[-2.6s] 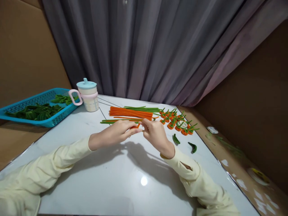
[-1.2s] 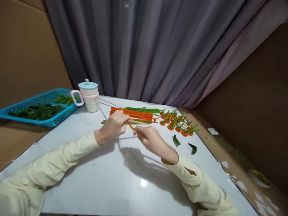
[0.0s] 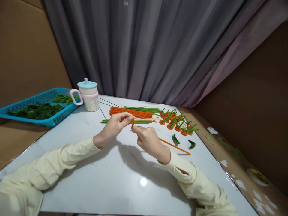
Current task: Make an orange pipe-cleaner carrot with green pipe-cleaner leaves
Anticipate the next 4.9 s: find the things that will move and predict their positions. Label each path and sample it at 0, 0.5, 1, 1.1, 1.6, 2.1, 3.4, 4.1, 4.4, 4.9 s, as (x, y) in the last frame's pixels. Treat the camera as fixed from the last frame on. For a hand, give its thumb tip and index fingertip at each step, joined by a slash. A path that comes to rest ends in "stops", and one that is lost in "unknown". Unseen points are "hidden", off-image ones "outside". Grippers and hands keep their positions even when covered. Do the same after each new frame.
orange pipe cleaner: (133, 124) (136, 129) (135, 121) (136, 122) (137, 126) (138, 129) (138, 125) (142, 124) (180, 147) (172, 125)
wooden stick: (144, 119) (141, 133) (150, 118) (150, 121) (143, 119) (153, 137) (153, 124) (154, 124) (150, 127) (152, 136)
left hand: (135, 117)/(134, 121) (135, 125)/(133, 131) (136, 117)/(137, 120) (137, 118)/(139, 121) (134, 115)/(136, 119) (140, 125)/(137, 132) (140, 122)/(131, 128) (138, 122)/(143, 123) (131, 128)/(141, 128) (130, 134)/(139, 139)
right hand: (140, 135)/(132, 133) (147, 130)/(142, 132) (143, 128)/(136, 127) (142, 129)/(135, 127) (147, 133)/(143, 137) (158, 124)/(150, 130) (151, 125)/(144, 129) (151, 135)/(145, 134) (148, 137)/(143, 132) (145, 136)/(145, 140)

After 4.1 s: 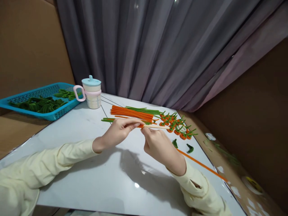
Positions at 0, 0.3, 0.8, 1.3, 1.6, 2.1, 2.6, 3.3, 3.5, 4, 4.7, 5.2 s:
orange pipe cleaner: (142, 126) (179, 152) (172, 129) (139, 141) (140, 143) (140, 147) (141, 148) (142, 141) (139, 131) (138, 129) (141, 134) (139, 135)
wooden stick: (154, 127) (150, 129) (151, 138) (152, 149) (151, 150) (151, 154) (152, 155) (157, 143) (156, 132) (148, 121) (147, 136) (156, 141)
left hand: (138, 124)/(143, 125) (130, 129)/(141, 129) (130, 134)/(138, 140) (140, 147)/(137, 143) (142, 145)/(133, 144) (141, 147)/(132, 146) (140, 148)/(136, 150) (139, 140)/(146, 140) (140, 132)/(142, 131) (138, 120)/(137, 121) (138, 130)/(135, 137) (142, 138)/(134, 142)
right hand: (150, 138)/(144, 136) (147, 139)/(142, 134) (144, 138)/(144, 142) (143, 142)/(144, 148) (140, 145)/(142, 150) (144, 145)/(143, 152) (149, 142)/(141, 150) (143, 137)/(143, 144) (145, 129)/(144, 137) (141, 134)/(144, 142) (153, 128)/(148, 135) (145, 129)/(147, 137)

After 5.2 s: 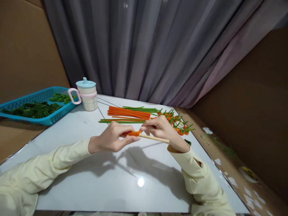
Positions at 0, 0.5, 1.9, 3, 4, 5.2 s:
orange pipe cleaner: (135, 134) (176, 134) (138, 127) (136, 137) (141, 134) (138, 131)
wooden stick: (151, 138) (145, 115) (146, 120) (147, 133) (147, 135) (144, 133)
left hand: (137, 136)/(131, 141) (130, 120)/(128, 129) (135, 125)/(128, 129) (128, 131)/(140, 128) (126, 132)/(137, 133) (132, 129)/(135, 131)
right hand: (141, 127)/(143, 135) (149, 131)/(141, 132) (151, 137)/(142, 139) (150, 149)/(142, 151) (158, 133)/(149, 137) (151, 131)/(146, 134)

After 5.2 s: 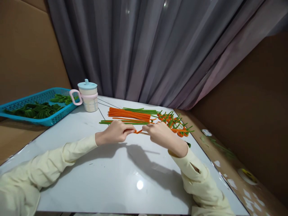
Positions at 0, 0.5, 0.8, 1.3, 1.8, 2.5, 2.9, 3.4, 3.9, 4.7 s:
orange pipe cleaner: (138, 132) (135, 128) (132, 124) (133, 130) (135, 125) (135, 133) (136, 124) (135, 123) (134, 135) (134, 120)
wooden stick: (144, 133) (143, 128) (140, 122) (139, 132) (144, 123) (143, 135) (145, 122) (142, 121) (142, 137) (140, 118)
left hand: (133, 130)/(135, 132) (133, 127)/(137, 126) (130, 122)/(134, 123) (130, 128)/(133, 130) (132, 124)/(136, 123) (132, 130)/(136, 133) (133, 123)/(137, 124) (125, 123)/(136, 120) (131, 132)/(135, 135) (124, 122)/(134, 118)
right hand: (151, 132)/(146, 135) (135, 129)/(138, 136) (135, 128)/(133, 134) (145, 128)/(139, 130) (134, 128)/(136, 135) (150, 129)/(142, 132) (138, 125)/(139, 132) (135, 126)/(135, 134) (145, 131)/(141, 135) (138, 127)/(135, 132)

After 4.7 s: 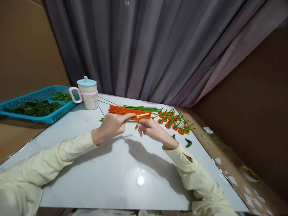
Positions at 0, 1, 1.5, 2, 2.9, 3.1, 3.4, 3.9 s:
orange pipe cleaner: (135, 118) (136, 120) (134, 130) (135, 124) (134, 137) (132, 140) (136, 133) (140, 131)
wooden stick: (141, 115) (144, 119) (144, 121) (144, 123) (141, 141) (141, 145) (146, 135) (146, 130)
left hand: (125, 119)/(135, 115) (129, 120)/(138, 117) (123, 130)/(135, 129) (132, 123)/(138, 123) (126, 135)/(136, 138) (129, 136)/(134, 141) (133, 132)/(139, 133) (128, 132)/(142, 129)
right hand: (139, 125)/(136, 130) (139, 121)/(138, 126) (145, 133)/(140, 134) (141, 123)/(142, 125) (139, 139)/(138, 140) (140, 140)/(138, 144) (142, 133)/(141, 137) (143, 131)/(142, 132)

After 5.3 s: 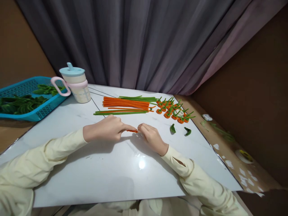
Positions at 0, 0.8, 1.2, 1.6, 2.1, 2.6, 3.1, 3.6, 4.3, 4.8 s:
left hand: (123, 129)/(134, 129) (127, 131)/(129, 133) (128, 128)/(125, 130) (131, 128)/(127, 133) (124, 128)/(124, 131) (128, 127)/(123, 130) (129, 128)/(122, 136) (129, 129)/(123, 136) (134, 129)/(128, 135) (134, 131)/(135, 134)
right hand: (142, 130)/(137, 132) (138, 136)/(139, 139) (137, 128)/(136, 132) (138, 127)/(134, 126) (135, 129)/(134, 132) (133, 131)/(133, 130) (132, 134)/(133, 135) (131, 134)/(134, 135) (136, 132)/(137, 135) (137, 132)/(139, 134)

